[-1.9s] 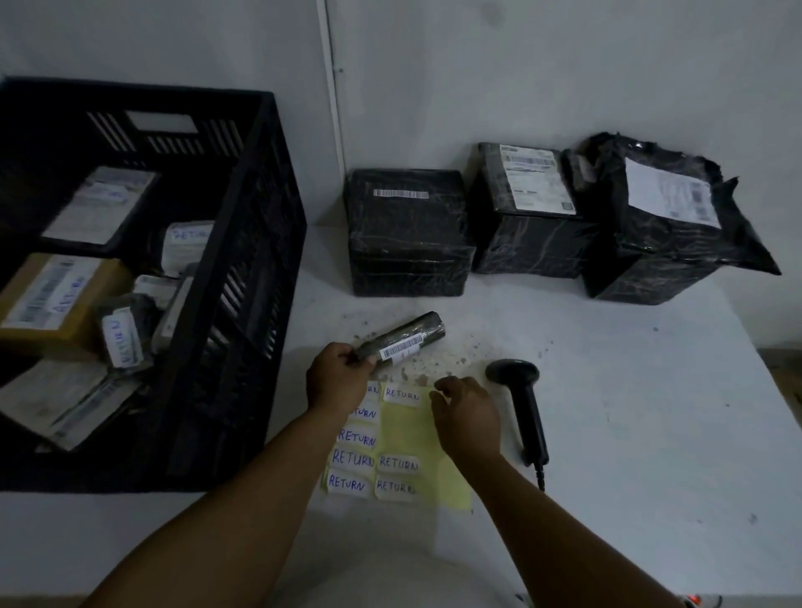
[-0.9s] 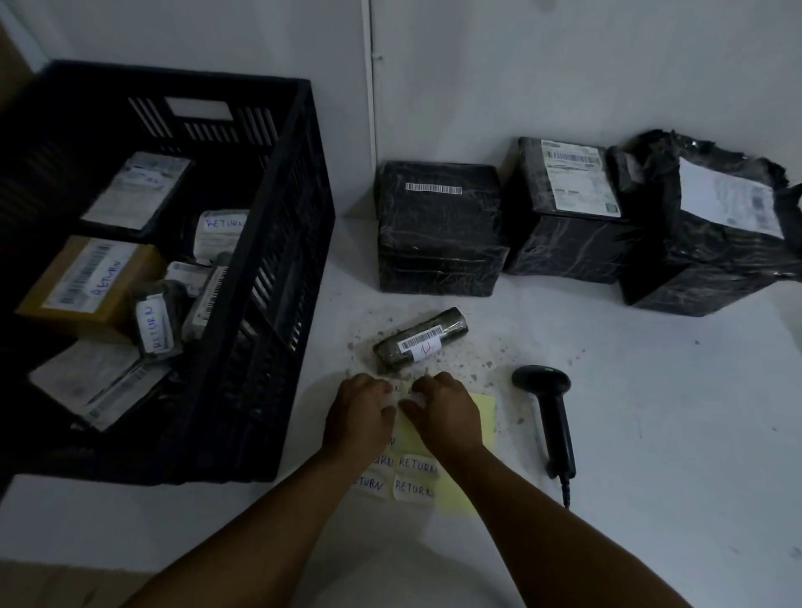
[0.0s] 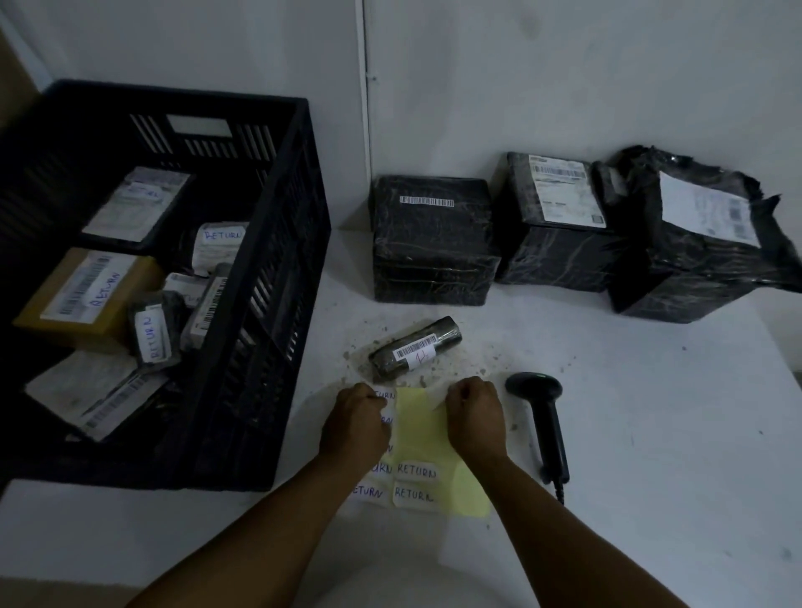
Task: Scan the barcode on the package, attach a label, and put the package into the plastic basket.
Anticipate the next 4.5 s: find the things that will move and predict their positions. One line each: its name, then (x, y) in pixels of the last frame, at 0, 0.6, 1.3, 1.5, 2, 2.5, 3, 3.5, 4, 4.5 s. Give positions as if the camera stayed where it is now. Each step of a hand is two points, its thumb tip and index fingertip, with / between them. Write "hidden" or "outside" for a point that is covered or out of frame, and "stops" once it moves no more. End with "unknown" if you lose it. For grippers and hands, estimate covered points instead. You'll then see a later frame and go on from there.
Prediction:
small cylindrical wrapped package: (415, 349) (415, 349) (415, 349) (415, 349) (415, 349) (411, 340) (415, 342) (436, 280) (264, 164) (157, 184)
white RETURN sticker: (446, 379) (475, 360) (421, 372) (422, 348) (412, 343) (410, 344) (411, 344) (434, 280) (261, 163) (147, 180)
left hand: (387, 414)/(383, 391) (378, 405)/(383, 390) (409, 367)/(412, 356) (417, 361)/(413, 346) (405, 343)/(407, 337) (392, 339)/(383, 352) (400, 345)/(384, 352) (407, 283)/(390, 266) (207, 178)/(183, 155) (120, 196)/(106, 207)
right hand: (456, 384)/(454, 396) (485, 357)/(481, 366) (430, 375)/(431, 363) (443, 352)/(443, 336) (421, 334)/(421, 337) (429, 323)/(442, 321) (425, 339)/(436, 324) (469, 267)/(492, 250) (302, 135)/(347, 102) (192, 160)/(214, 117)

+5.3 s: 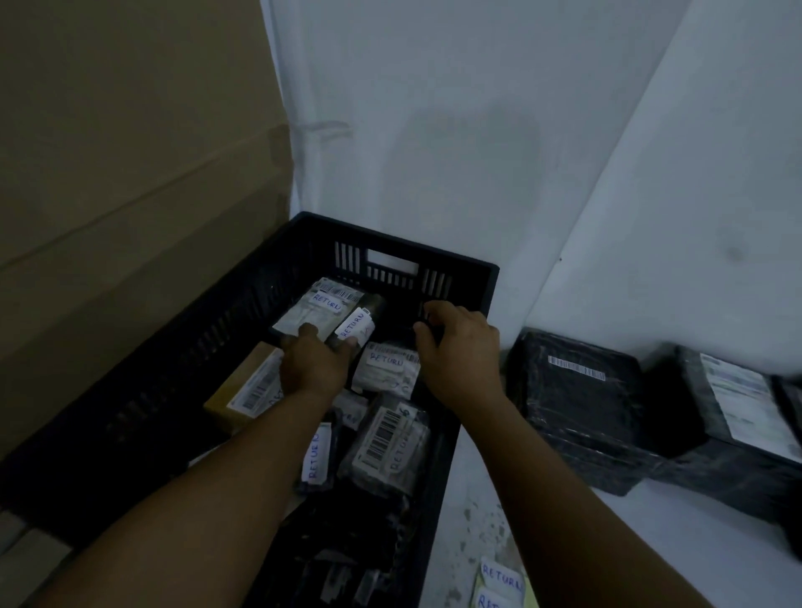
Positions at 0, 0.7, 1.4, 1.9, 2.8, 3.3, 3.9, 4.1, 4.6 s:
flat black package with white shipping label: (742, 404) (742, 404) (743, 404) (720, 408) (584, 547) (575, 565) (581, 543) (579, 530) (567, 517)
left hand: (353, 336)/(317, 333) (588, 345)/(592, 346) (728, 418)/(711, 429) (686, 424)/(696, 426) (554, 549)/(559, 542) (546, 566)/(552, 553) (547, 544)/(543, 517) (546, 533)/(544, 510) (540, 526)/(532, 501)
right hand: (421, 321)/(426, 307) (704, 426)/(701, 410) (768, 466)/(794, 446) (782, 475)/(800, 454) outside/(647, 598) outside outside outside outside

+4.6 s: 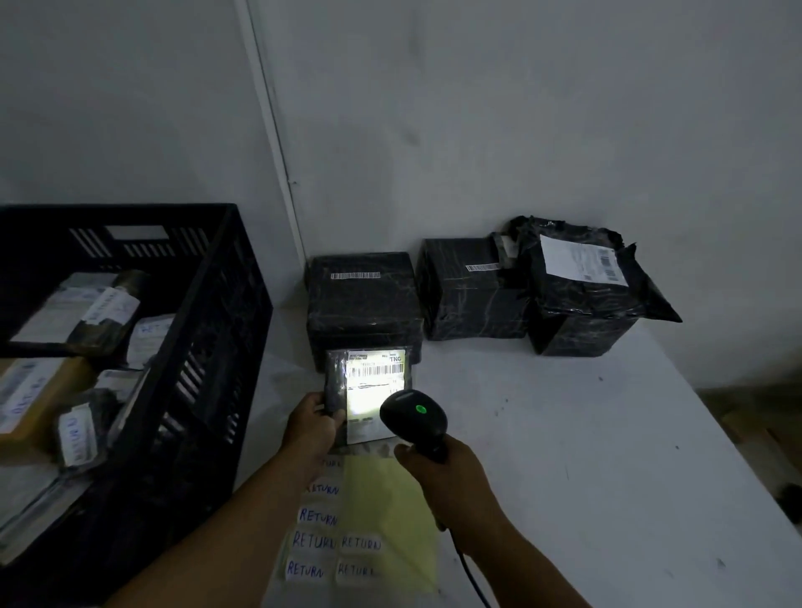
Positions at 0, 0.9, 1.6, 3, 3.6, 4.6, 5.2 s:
black handheld barcode scanner: (417, 424) (418, 425) (423, 426) (418, 429) (472, 438) (487, 451) (487, 451)
left hand: (340, 410)/(334, 395) (337, 410)/(332, 395) (337, 419)/(331, 403) (333, 426)/(328, 413) (336, 424)/(332, 424) (335, 495)/(348, 479) (329, 536)/(336, 503)
right hand: (400, 448)/(414, 466) (398, 447)/(406, 456) (404, 449)/(410, 464) (400, 454)/(413, 477) (464, 455)/(479, 449) (399, 510)/(399, 499) (344, 538)/(339, 524)

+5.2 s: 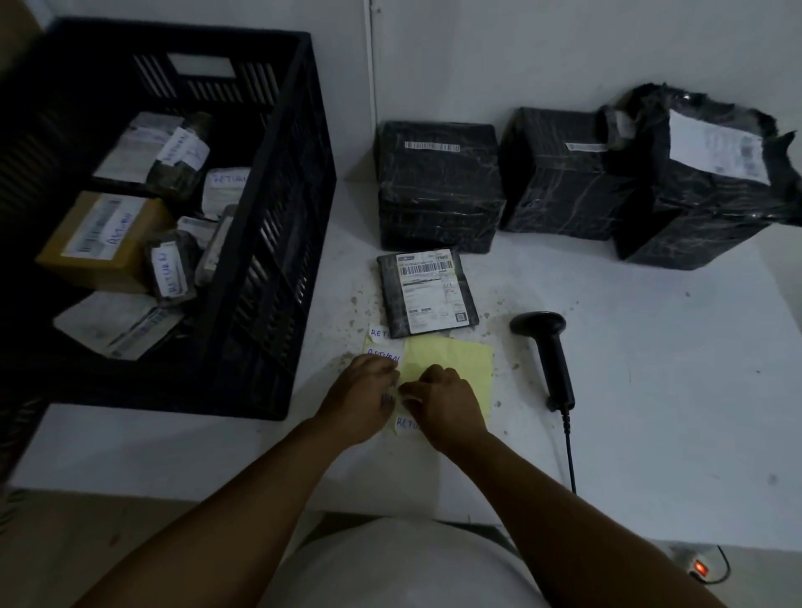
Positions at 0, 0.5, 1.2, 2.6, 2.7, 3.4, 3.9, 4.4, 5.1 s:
flat black package with white shipping label: (427, 292) (427, 292) (427, 292) (425, 292) (424, 292) (433, 239) (247, 89) (161, 207) (179, 219)
white RETURN sticker: (409, 397) (424, 391) (435, 312) (428, 286) (428, 287) (430, 233) (244, 84) (158, 199) (178, 211)
left hand: (390, 394)/(398, 369) (390, 392)/(396, 371) (445, 321)/(436, 302) (420, 287)/(382, 269) (418, 288)/(384, 272) (394, 219)/(388, 205) (162, 41)/(146, 31) (98, 173)/(92, 176) (171, 181)/(149, 169)
right hand: (405, 398)/(399, 387) (429, 387)/(426, 392) (450, 322)/(432, 299) (436, 283)/(464, 275) (439, 283)/(460, 278) (467, 226)/(472, 219) (307, 76)/(315, 73) (209, 128)/(228, 99) (215, 127)/(232, 98)

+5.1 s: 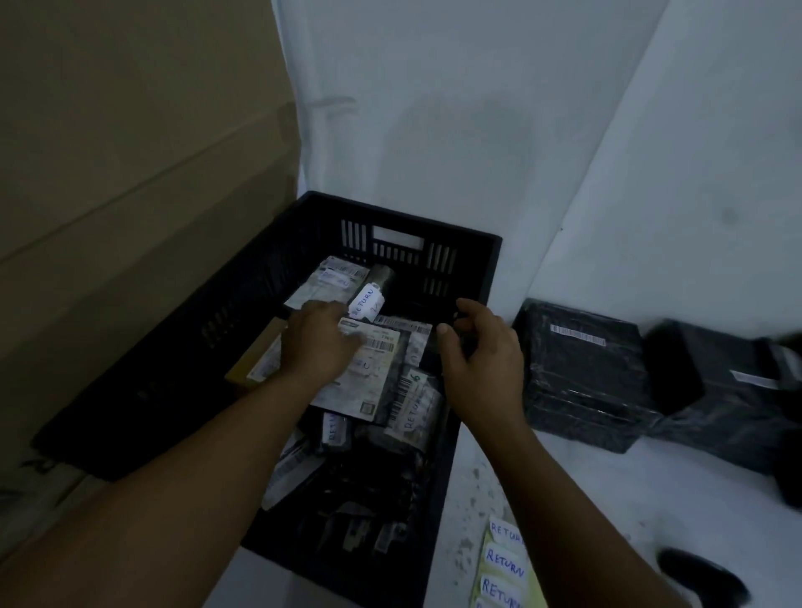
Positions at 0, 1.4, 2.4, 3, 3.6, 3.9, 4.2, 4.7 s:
black wrapped box with barcode strip: hidden (585, 370) (597, 407) (597, 413) (594, 420) (594, 422) (596, 423) (594, 433)
black handheld barcode scanner: (704, 578) (704, 578) (704, 578) (720, 580) (781, 577) (791, 588) (776, 581) (754, 607)
left hand: (362, 335)/(343, 319) (563, 372)/(539, 362) (566, 458)/(540, 422) (555, 464)/(530, 423) (552, 473)/(527, 430) (551, 474)/(530, 433) (552, 473)/(530, 434) (549, 449)/(542, 431)
right hand: (445, 325)/(460, 301) (645, 403)/(646, 408) (730, 593)/(773, 590) (699, 607)/outside (743, 594)/outside outside (739, 600)/outside outside

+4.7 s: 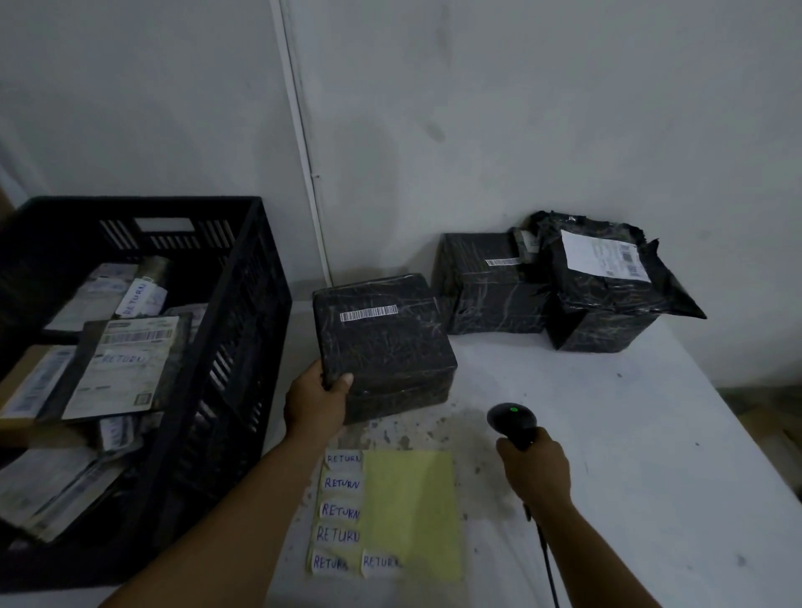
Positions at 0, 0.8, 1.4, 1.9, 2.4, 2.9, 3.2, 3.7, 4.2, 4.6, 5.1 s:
black handheld barcode scanner: (515, 429) (515, 440) (526, 443) stops
white RETURN sticker: (381, 562) (381, 562) (381, 562) (364, 557) (394, 544) (426, 530) (433, 507) (409, 445) (387, 387) (380, 338) (374, 332)
left hand: (347, 373)/(343, 360) (334, 416)/(315, 401) (342, 528)/(348, 506) (349, 532)/(348, 507) (349, 534)/(348, 507) (349, 534)/(346, 506) (347, 528)/(348, 505) (350, 453)/(358, 443) (385, 380)/(387, 373) (371, 336)/(371, 345) (365, 325)/(363, 331)
right hand: (503, 447)/(515, 451) (501, 439)/(545, 437) (372, 544)/(366, 527) (361, 551)/(354, 543) (366, 547)/(365, 548) (432, 526)/(428, 529) (442, 507)/(453, 512) (407, 444)/(416, 445) (393, 390)/(393, 363) (388, 330)/(394, 319) (378, 319)/(388, 322)

